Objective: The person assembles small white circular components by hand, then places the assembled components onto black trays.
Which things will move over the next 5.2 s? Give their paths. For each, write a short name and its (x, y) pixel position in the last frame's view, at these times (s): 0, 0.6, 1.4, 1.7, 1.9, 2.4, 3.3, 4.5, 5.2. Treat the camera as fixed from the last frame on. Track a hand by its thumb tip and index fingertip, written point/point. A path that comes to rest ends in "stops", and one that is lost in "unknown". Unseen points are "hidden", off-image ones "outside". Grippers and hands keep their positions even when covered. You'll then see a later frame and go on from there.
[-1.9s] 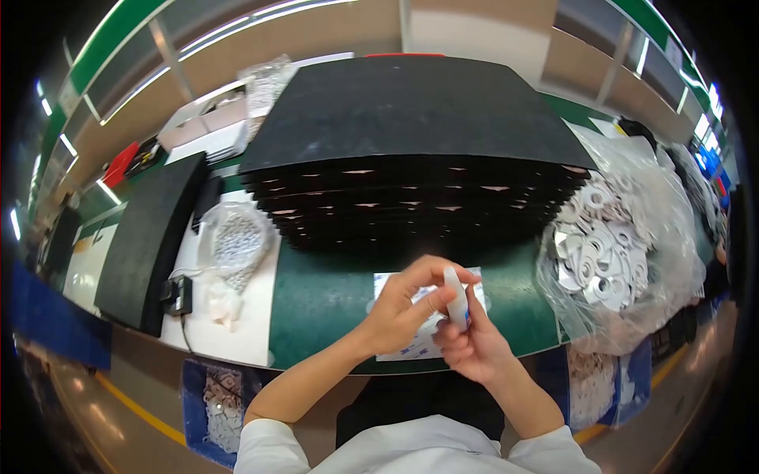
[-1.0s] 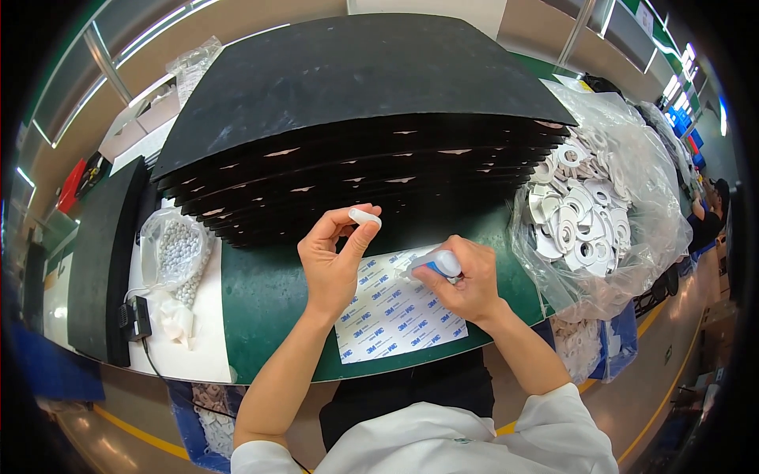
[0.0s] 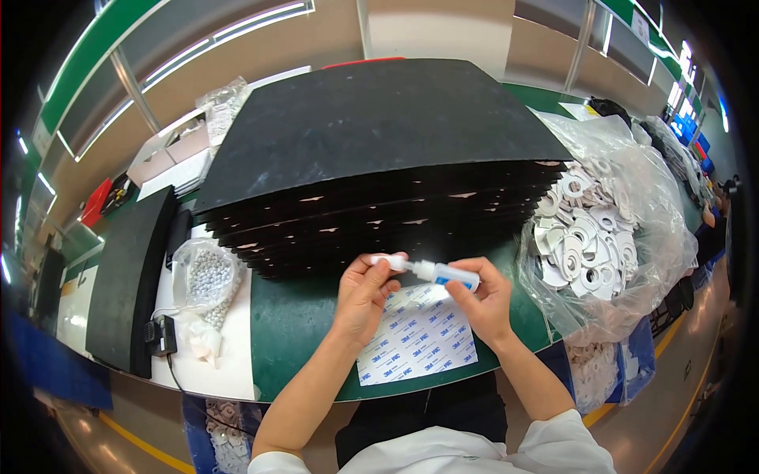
glue bottle with blue label: (448, 276) (418, 318) (200, 296) (164, 287) stops
white glue bottle cap: (388, 262) (395, 296) (145, 276) stops
handful of small white beads: hidden hidden hidden hidden hidden (178, 269) (388, 281) (385, 288) (381, 282)
white plastic ring plate: hidden hidden hidden hidden hidden (549, 243) (494, 273) (444, 244) (428, 241)
left hand: (385, 260)/(387, 260) (399, 310)/(399, 287) (152, 262)/(143, 264) (220, 268)/(211, 264) (217, 262)/(211, 261) (172, 252)/(175, 259) (403, 253)/(406, 248) (391, 258)/(406, 261) (398, 263)/(412, 274)
right hand: (446, 283)/(452, 268) (453, 293)/(419, 308) (479, 278)/(446, 285) (477, 283)/(445, 286) (474, 291)/(443, 287) (540, 260)/(546, 248) (491, 285)/(486, 270) (453, 254)/(447, 252) (437, 252)/(433, 252)

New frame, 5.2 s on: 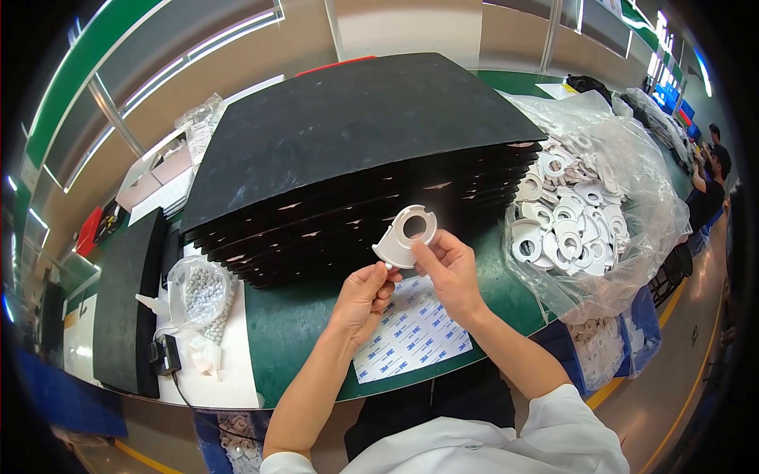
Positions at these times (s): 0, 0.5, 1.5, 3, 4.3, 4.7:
white plastic ring plate: (406, 237) (232, 129) (210, 160) stops
white plastic ring plate: hidden hidden hidden (404, 291) (258, 128) (244, 142)
left hand: (380, 262)/(395, 271) (352, 252)/(375, 247) (352, 251)/(372, 251) (367, 257)/(374, 249) (373, 264)/(379, 250) (362, 254)/(374, 252)
right hand: (416, 246)/(413, 247) (247, 132)/(261, 96) (525, 243)/(516, 227) (420, 299)/(421, 292) (261, 116)/(276, 100) (265, 108)/(275, 108)

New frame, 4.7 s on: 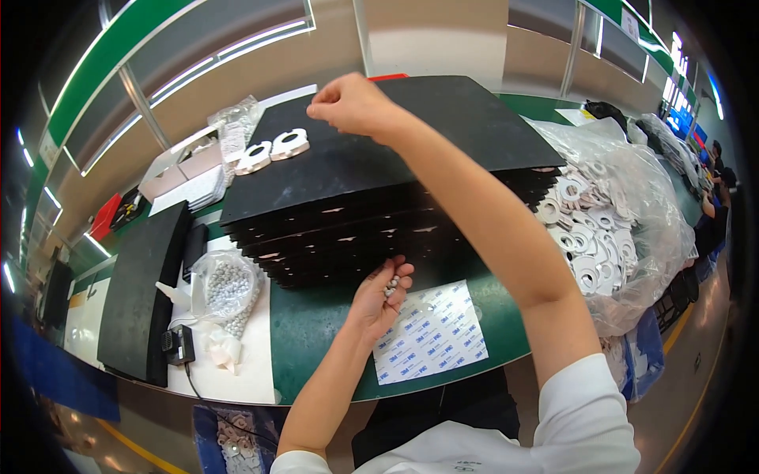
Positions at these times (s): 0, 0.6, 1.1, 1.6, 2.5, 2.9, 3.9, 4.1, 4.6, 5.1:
white plastic ring plate: hidden (553, 266) (517, 264) (446, 281) (444, 247) (429, 243) (330, 131) stops
left hand: (389, 262)/(400, 261) (397, 265)/(402, 255) (398, 264)/(409, 260) (401, 265)/(405, 260) (404, 269)/(409, 260) (406, 273)/(410, 265) (389, 270)/(399, 259) (384, 261)/(395, 263) (392, 259)/(399, 255) (398, 265)/(406, 253)
right hand: (310, 114)/(318, 116) (553, 281)/(561, 259) (537, 275)/(536, 261) (462, 296)/(457, 271) (455, 259)/(453, 251) (441, 253)/(440, 246) (335, 118)/(346, 121) (351, 105)/(355, 106) (558, 240)/(562, 230) (559, 231)/(558, 224)

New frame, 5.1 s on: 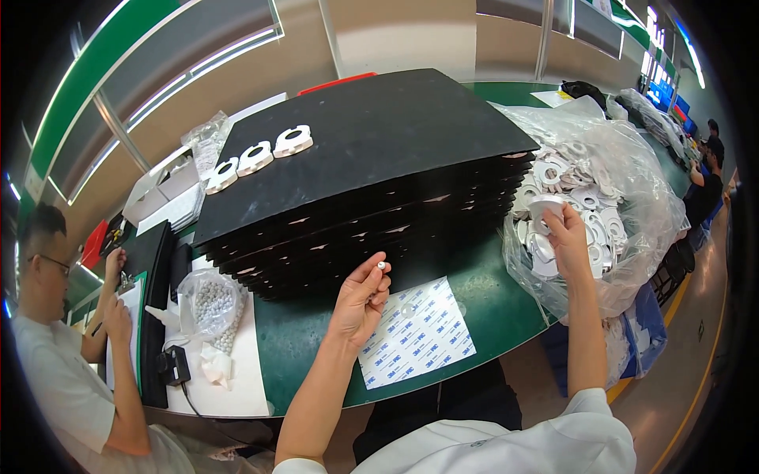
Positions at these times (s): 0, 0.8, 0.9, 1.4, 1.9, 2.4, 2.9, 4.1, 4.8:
white plastic ring plate: (547, 213) (405, 301) (406, 302) (413, 242) (394, 239) (333, 121) (332, 128) stops
left hand: (376, 267)/(383, 255) (372, 267)/(380, 259) (373, 267)/(381, 259) (390, 276)/(396, 265) (382, 275)/(391, 268) (375, 274)/(383, 262) (369, 263)/(379, 259) (371, 265)/(377, 258) (370, 266)/(373, 258)
right hand: (542, 217)/(541, 209) (424, 306)/(422, 299) (424, 307)/(421, 300) (430, 249)/(422, 247) (413, 245)/(410, 235) (334, 105)/(344, 102) (517, 96)/(515, 92) (531, 254)/(530, 245) (429, 305)/(429, 296)

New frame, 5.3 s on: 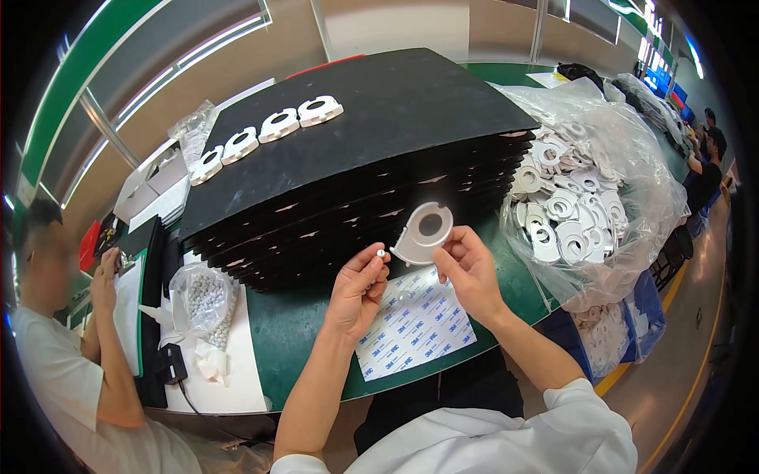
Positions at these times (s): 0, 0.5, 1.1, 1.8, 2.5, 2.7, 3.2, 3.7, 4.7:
white plastic ring plate: (423, 233) (401, 230) (371, 92) (358, 94) stops
white plastic ring plate: hidden hidden hidden (547, 240) (477, 250) (479, 250) (482, 248) (479, 248) (412, 283)
left hand: (376, 258)/(380, 244) (387, 267)/(388, 259) (379, 267)/(382, 245) (372, 245)/(385, 247) (375, 247)/(381, 246) (379, 248)/(383, 247) (388, 246)/(391, 242) (388, 245)/(389, 242) (369, 252)/(376, 246)
right hand: (434, 255)/(437, 246) (417, 252)/(420, 243) (387, 80)/(389, 74) (553, 251)/(561, 239) (479, 267)/(477, 259) (481, 264)/(479, 257) (486, 262)/(482, 253) (486, 261)/(482, 250) (426, 292)/(424, 283)

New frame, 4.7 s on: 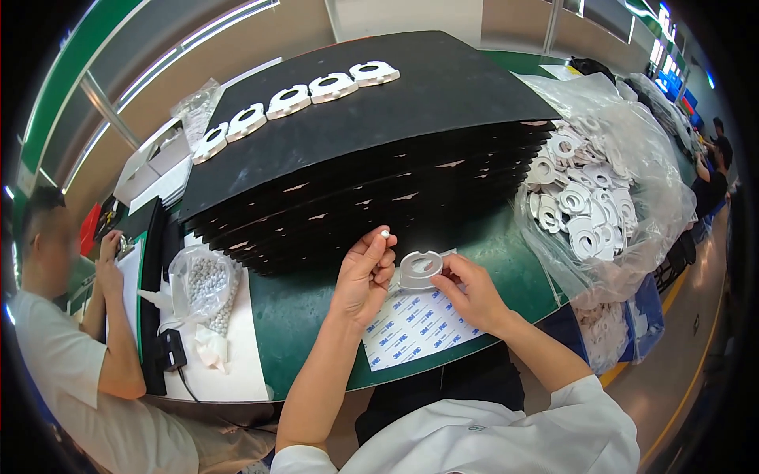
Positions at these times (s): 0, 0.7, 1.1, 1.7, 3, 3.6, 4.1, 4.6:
white plastic ring plate: (421, 270) (427, 214) (416, 210) (410, 168) (410, 68) stops
left hand: (380, 237)/(386, 231) (384, 240)/(394, 232) (394, 247)/(394, 235) (385, 244)/(390, 232) (383, 236)/(392, 230) (394, 232)/(399, 231) stops
right hand: (436, 280)/(434, 271) (437, 231)/(433, 227) (430, 225)/(424, 221) (442, 180)/(448, 154) (546, 189)/(556, 170) (520, 234)/(521, 223) (519, 234)/(517, 236) (517, 234)/(516, 237)

